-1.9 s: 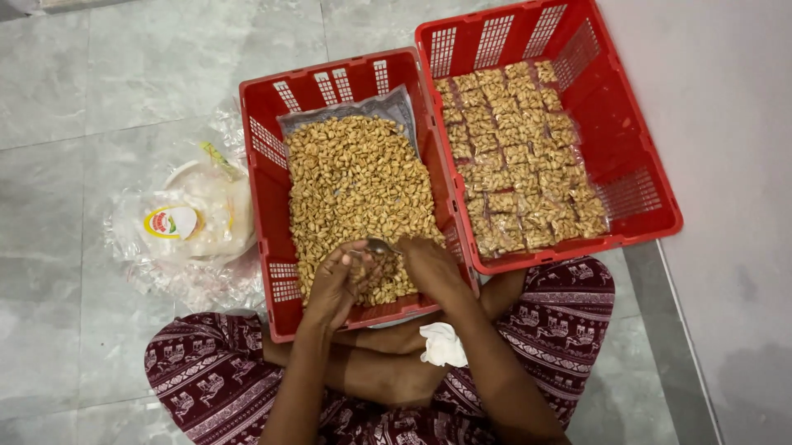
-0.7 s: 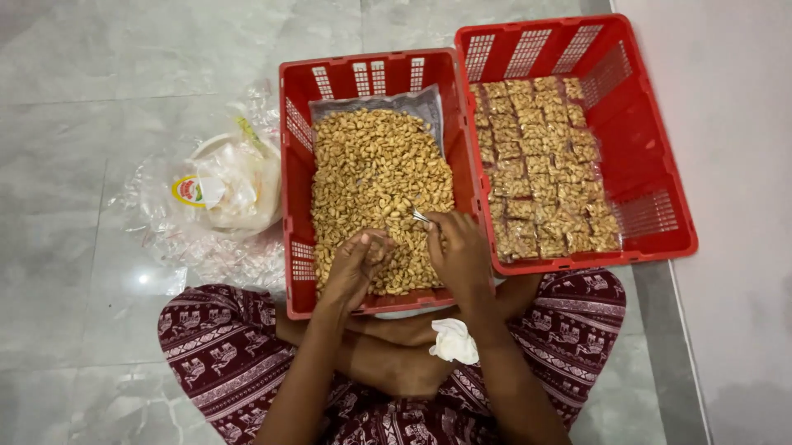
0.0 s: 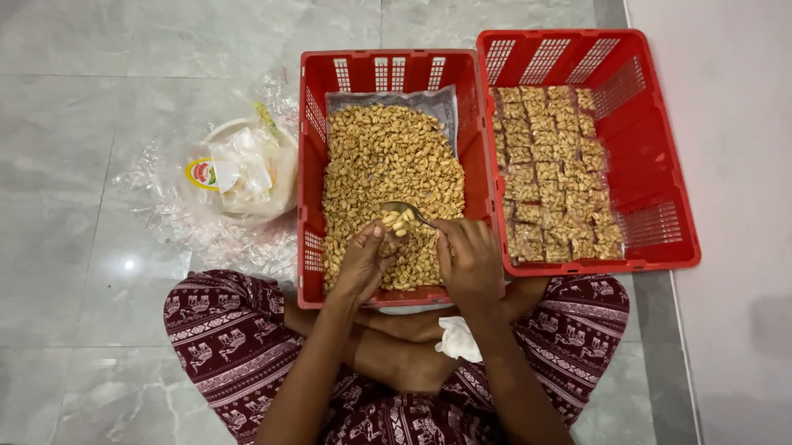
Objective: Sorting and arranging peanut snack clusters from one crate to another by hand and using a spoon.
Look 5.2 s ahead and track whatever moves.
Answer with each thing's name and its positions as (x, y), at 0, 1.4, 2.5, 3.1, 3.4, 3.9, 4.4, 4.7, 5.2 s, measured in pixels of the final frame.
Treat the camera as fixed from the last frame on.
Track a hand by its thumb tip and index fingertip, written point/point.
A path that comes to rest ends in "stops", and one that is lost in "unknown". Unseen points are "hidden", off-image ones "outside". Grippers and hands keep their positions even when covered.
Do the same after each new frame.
metal spoon: (416, 215) (411, 238) (407, 262) (415, 213) (393, 222) (405, 224) (435, 210) (434, 212) (407, 219)
left hand: (379, 226)/(388, 231) (387, 231)/(396, 225) (357, 217)/(390, 226) (368, 225)/(391, 225) (372, 222)/(391, 225) (372, 217)/(390, 218) stops
right hand: (441, 234)/(433, 225) (430, 246)/(425, 239) (431, 289)/(433, 276) (447, 224)/(440, 213) (432, 230)/(423, 223) (434, 232)/(425, 224) (439, 227)/(436, 219) (421, 225)/(423, 220) (392, 239)/(392, 238)

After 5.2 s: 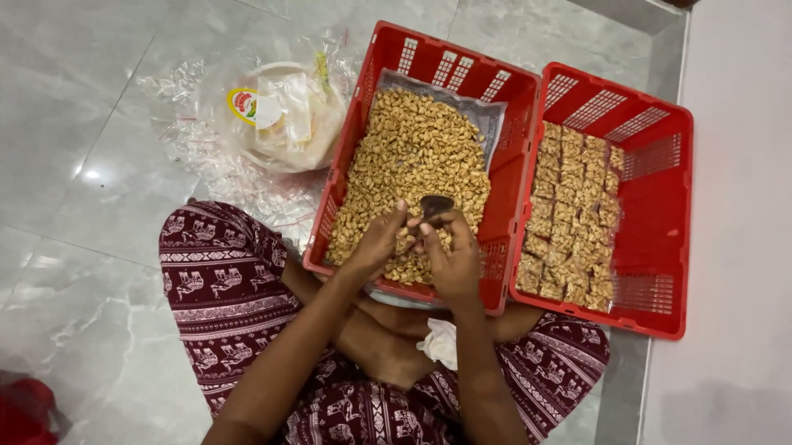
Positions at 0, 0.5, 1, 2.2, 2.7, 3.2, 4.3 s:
metal spoon: (429, 214) (450, 209) stops
small clear packet of peanuts: (405, 237) (400, 238) (413, 235) (417, 247) (416, 243) (426, 240) (429, 244)
left hand: (401, 199)/(417, 232) (392, 196)/(415, 235) (411, 205)/(416, 219) (421, 234)/(418, 230) (416, 222)/(415, 220) (310, 373)/(305, 392) (284, 414)/(308, 393)
right hand: (427, 227)/(426, 226) (453, 226)/(470, 205) (432, 231)/(428, 234) (425, 233)/(425, 231) (426, 230)/(426, 232) (440, 229)/(431, 233) (428, 234)/(422, 228)

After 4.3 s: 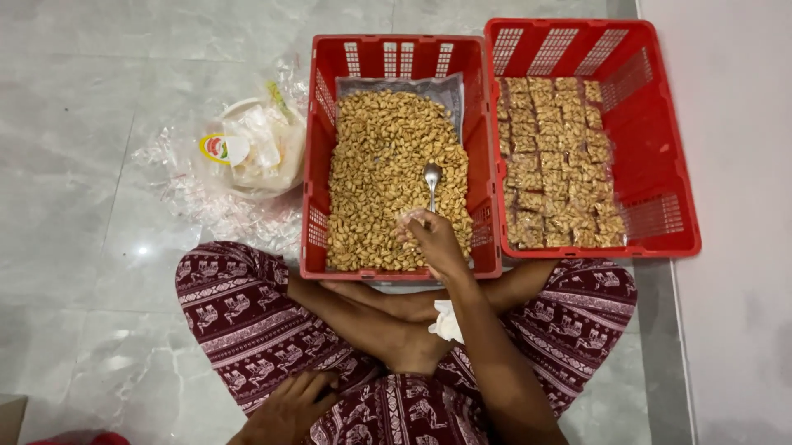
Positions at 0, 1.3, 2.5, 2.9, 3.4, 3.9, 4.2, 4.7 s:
small clear packet of peanuts: (408, 227) (408, 226) (416, 210) (409, 202) (405, 212) (401, 208) (402, 206) (396, 215)
left hand: (320, 417)/(338, 394) (325, 427)/(338, 409) (399, 240)/(394, 221) (411, 212)/(407, 208) (409, 217)/(406, 217) (391, 221)/(401, 197) (400, 205)/(403, 204) (399, 203)/(397, 211)
right hand: (403, 218)/(399, 214) (411, 215)/(400, 215) (416, 210)/(424, 187) (417, 204)/(417, 192) (412, 204)/(412, 197) (407, 211)/(413, 193) (405, 212)/(412, 191) (406, 204)/(397, 216)

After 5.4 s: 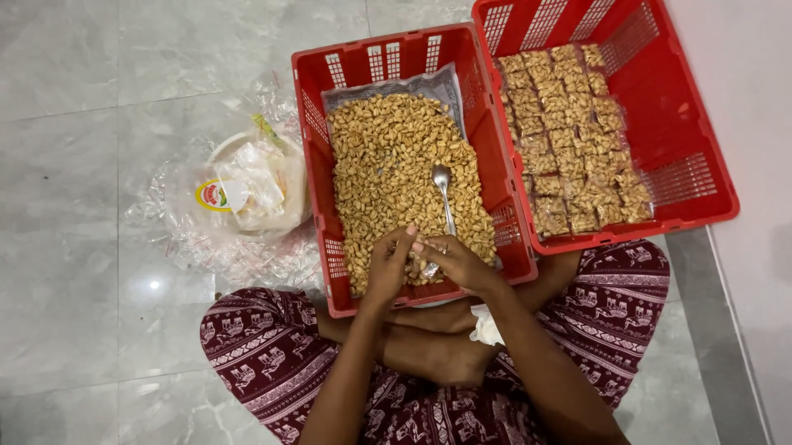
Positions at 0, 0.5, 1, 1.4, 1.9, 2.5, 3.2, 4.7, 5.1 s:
small clear packet of peanuts: (420, 255) (420, 256) (410, 240) (411, 230) (418, 242) (418, 243) (413, 228) (410, 238) (422, 237)
left hand: (413, 224)/(421, 243) (415, 226)/(423, 242) (390, 214)/(394, 225) (391, 218)/(396, 223) (410, 223)/(412, 244) (409, 219)/(410, 242) (396, 214)/(400, 223) (394, 204)/(390, 221) (411, 215)/(413, 219)
right hand: (412, 244)/(412, 262) (411, 246)/(412, 267) (402, 265)/(403, 221) (421, 234)/(420, 233) (413, 237)/(418, 261) (411, 239)/(413, 269) (424, 230)/(421, 231) (409, 259)/(404, 227) (435, 216)/(425, 228)

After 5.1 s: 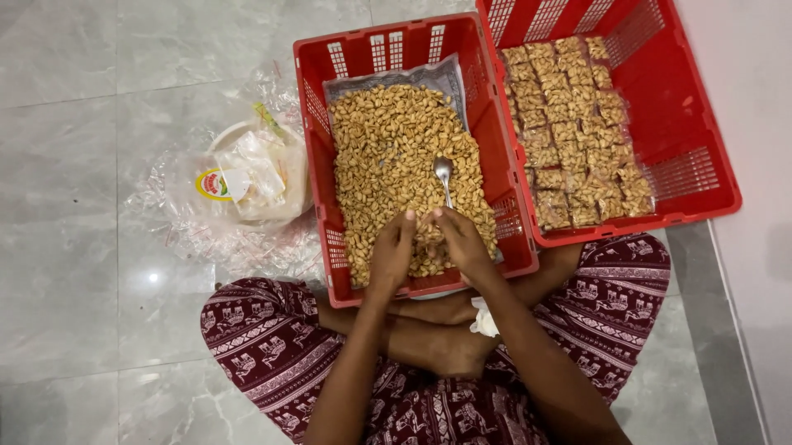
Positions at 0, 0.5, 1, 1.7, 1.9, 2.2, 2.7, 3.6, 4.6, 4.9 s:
small clear packet of peanuts: (424, 230) (419, 241) (422, 236) (421, 216) (425, 224) (423, 235) (423, 233) (417, 222) (423, 238) (422, 246)
left hand: (414, 207)/(416, 212) (420, 215)/(428, 221) (414, 217)/(425, 219) (397, 210)/(412, 245) (427, 213)/(429, 242) (422, 215)/(426, 241) (419, 210)/(424, 237) (400, 202)/(415, 226) (419, 222)/(425, 243) (413, 213)/(422, 239)
right hand: (438, 208)/(427, 220) (414, 224)/(418, 246) (412, 231)/(418, 248) (433, 216)/(432, 212) (428, 213)/(427, 224) (421, 212)/(428, 250) (416, 224)/(427, 252) (424, 213)/(427, 211) (425, 220)/(422, 217) (417, 220)/(426, 254)

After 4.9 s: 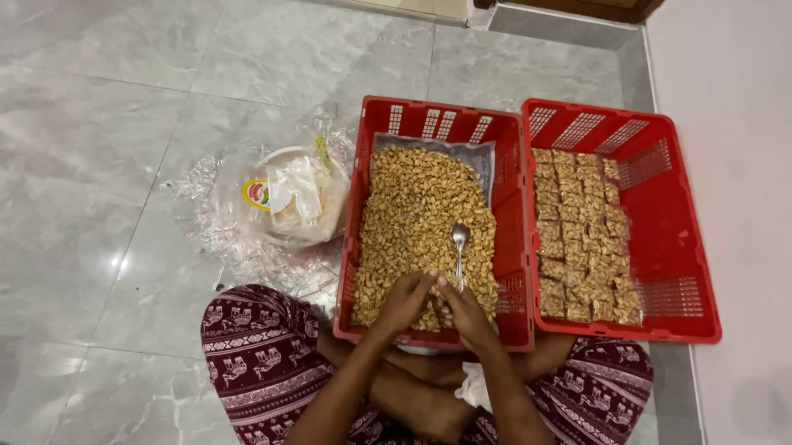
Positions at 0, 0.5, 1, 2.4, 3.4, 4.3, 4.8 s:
small clear packet of peanuts: (437, 295) (435, 278) (444, 282) (439, 278) (437, 277) (443, 288) (447, 284)
left hand: (437, 264)/(437, 290) (419, 259)/(420, 288) (450, 267)/(445, 284) (424, 255)/(431, 294) (433, 261)/(439, 277) (447, 266)/(444, 291) (444, 268)/(445, 286)
right hand: (439, 270)/(438, 304) (442, 296)/(448, 259) (451, 266)/(446, 282) (452, 277)/(451, 274) (440, 276)/(437, 282) (447, 271)/(444, 298) (436, 277)/(442, 302)

